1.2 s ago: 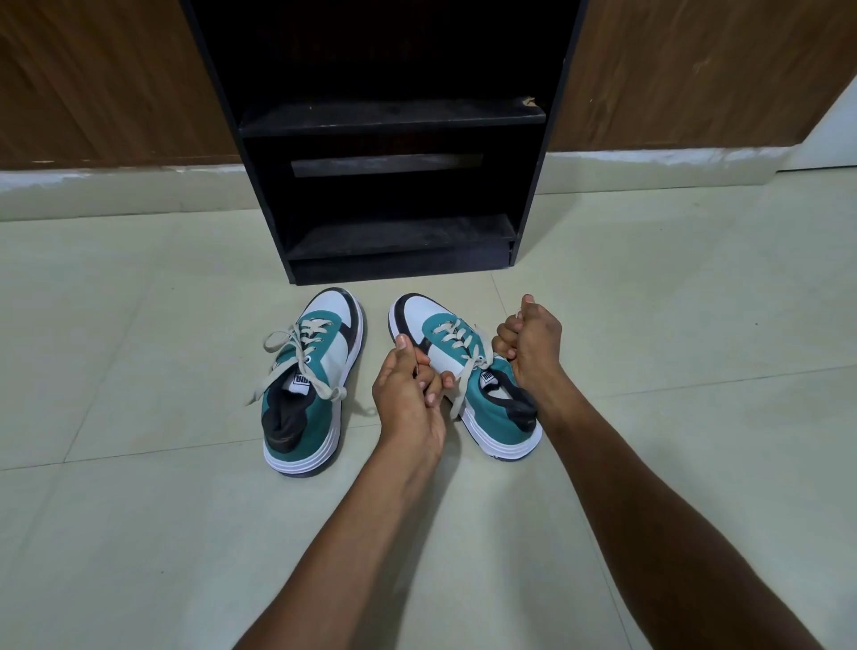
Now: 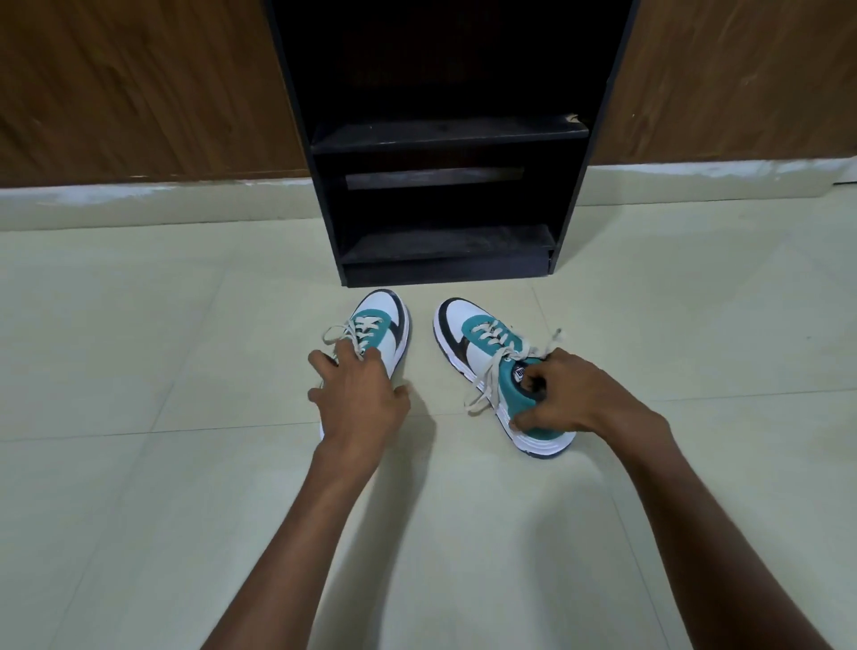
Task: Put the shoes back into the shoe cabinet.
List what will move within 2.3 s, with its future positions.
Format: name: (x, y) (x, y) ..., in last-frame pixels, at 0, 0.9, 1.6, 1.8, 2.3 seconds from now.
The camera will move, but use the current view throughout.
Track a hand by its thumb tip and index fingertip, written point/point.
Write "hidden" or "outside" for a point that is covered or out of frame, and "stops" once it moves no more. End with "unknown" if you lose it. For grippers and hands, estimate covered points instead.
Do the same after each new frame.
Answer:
teal and white sneaker: (501, 374) (438, 345) (480, 164) outside outside
teal and white sneaker: (370, 343) (372, 344) outside outside outside
left hand: (396, 386)/(371, 372) (404, 402)/(392, 376) (421, 268)/(426, 234) outside outside
right hand: (508, 424)/(533, 401) (436, 402)/(433, 377) (472, 313)/(470, 245) outside outside

